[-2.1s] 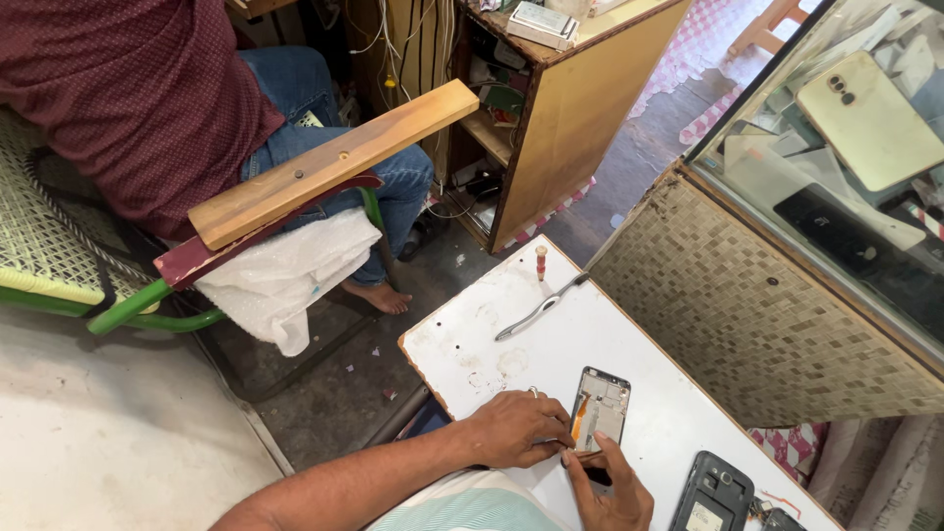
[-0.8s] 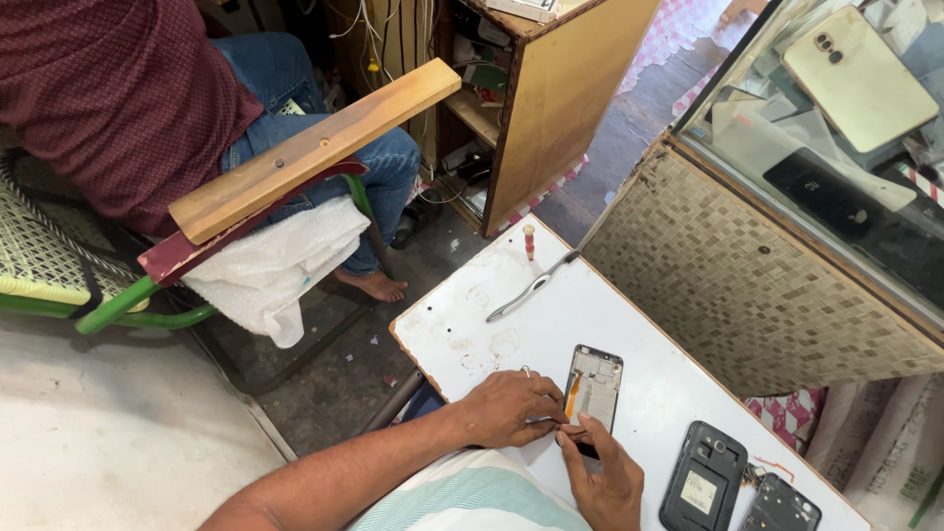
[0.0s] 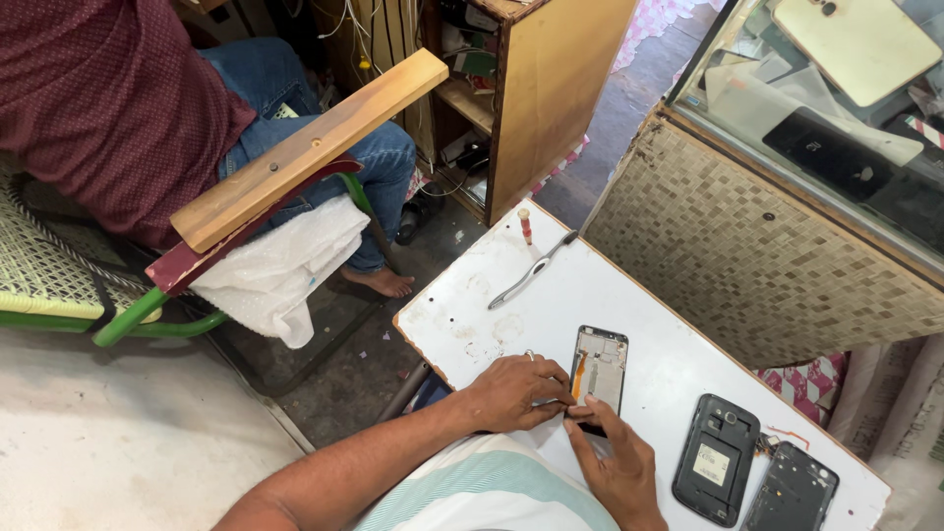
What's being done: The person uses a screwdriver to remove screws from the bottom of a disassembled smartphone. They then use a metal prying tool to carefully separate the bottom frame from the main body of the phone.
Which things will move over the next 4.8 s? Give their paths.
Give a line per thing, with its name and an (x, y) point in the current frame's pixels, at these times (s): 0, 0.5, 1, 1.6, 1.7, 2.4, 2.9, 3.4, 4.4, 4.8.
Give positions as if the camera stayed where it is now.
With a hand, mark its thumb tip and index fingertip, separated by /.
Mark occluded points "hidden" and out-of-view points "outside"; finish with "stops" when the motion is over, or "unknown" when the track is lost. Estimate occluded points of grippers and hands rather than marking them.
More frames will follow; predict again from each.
copper-coloured precision screwdriver: (581, 412) (582, 410) (581, 410) (581, 408) (580, 408) (585, 407) (643, 426) (717, 440) (702, 398) (642, 386)
opened smartphone body with orange ribbon cable: (597, 375) (597, 376) (599, 377) (598, 377) (599, 377) (599, 378) (595, 375) (597, 372) (603, 349) (609, 350)
small black phone bottom frame piece: (592, 428) (592, 428) (592, 428) (592, 428) (592, 428) (592, 428) (592, 428) (592, 428) (592, 428) (615, 384)
left hand: (556, 411)/(565, 401) (557, 413)/(564, 405) (557, 414)/(566, 407) (556, 413)/(565, 405) (556, 415)/(565, 406) (564, 418)/(564, 404) (565, 401)/(565, 394) (569, 442)/(573, 410) (566, 372)/(565, 353) (577, 402)/(591, 367)
right hand: (570, 427)/(589, 393) (569, 424)/(587, 391) (569, 424)/(583, 393) (569, 421)/(584, 391) (569, 420)/(586, 390) (571, 416)/(592, 386) (621, 424)/(674, 401) (701, 430)/(764, 415) (698, 400)/(730, 390) (649, 391)/(678, 368)

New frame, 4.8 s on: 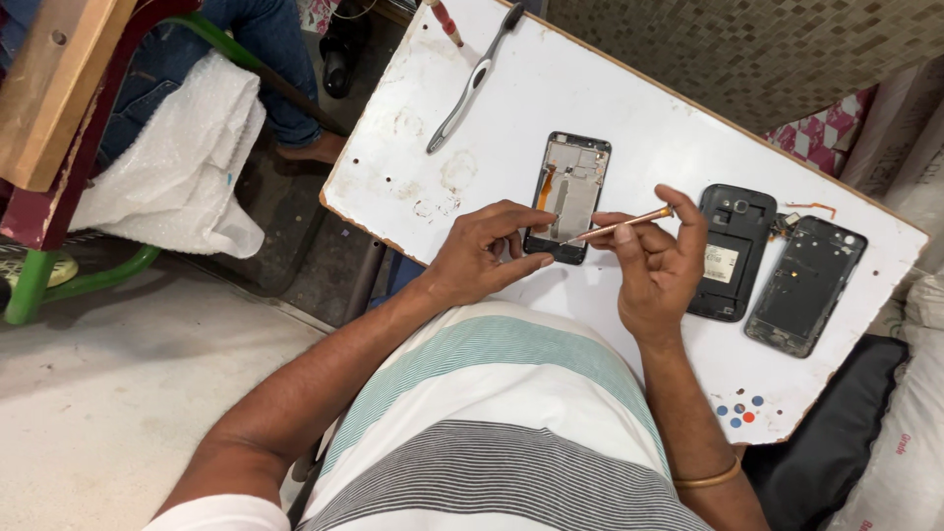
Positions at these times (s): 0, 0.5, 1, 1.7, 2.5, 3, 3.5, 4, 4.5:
copper-coloured precision screwdriver: (619, 226) (608, 234) (606, 230) (601, 232) (597, 235) (603, 235) (600, 238) (597, 239) (590, 242)
left hand: (546, 266)/(553, 220) (551, 271)/(556, 233) (553, 264)/(549, 251) stops
right hand: (627, 230)/(661, 190) (618, 236)/(644, 198) (614, 233)/(640, 195) (609, 234)/(636, 199) (590, 240)/(631, 202) (600, 239)/(644, 199) (595, 244)/(633, 208) (592, 244)/(629, 209) (578, 249)/(619, 210)

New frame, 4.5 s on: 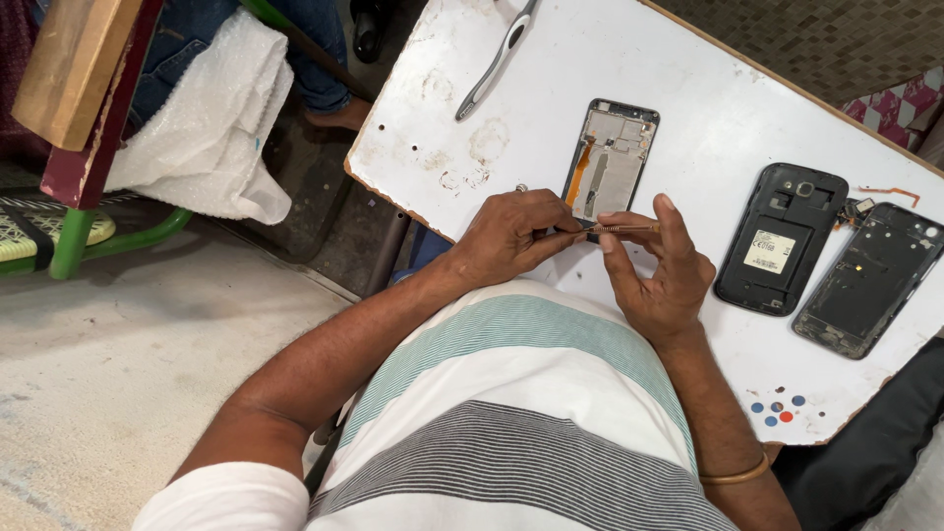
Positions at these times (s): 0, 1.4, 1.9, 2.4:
copper-coloured precision screwdriver: (624, 229) (643, 210) (636, 211) (623, 214)
left hand: (577, 242)/(574, 234) (568, 244)/(568, 213) stops
right hand: (609, 236)/(660, 195) (630, 217)/(687, 169) (623, 218)/(670, 175) (614, 223)/(647, 183)

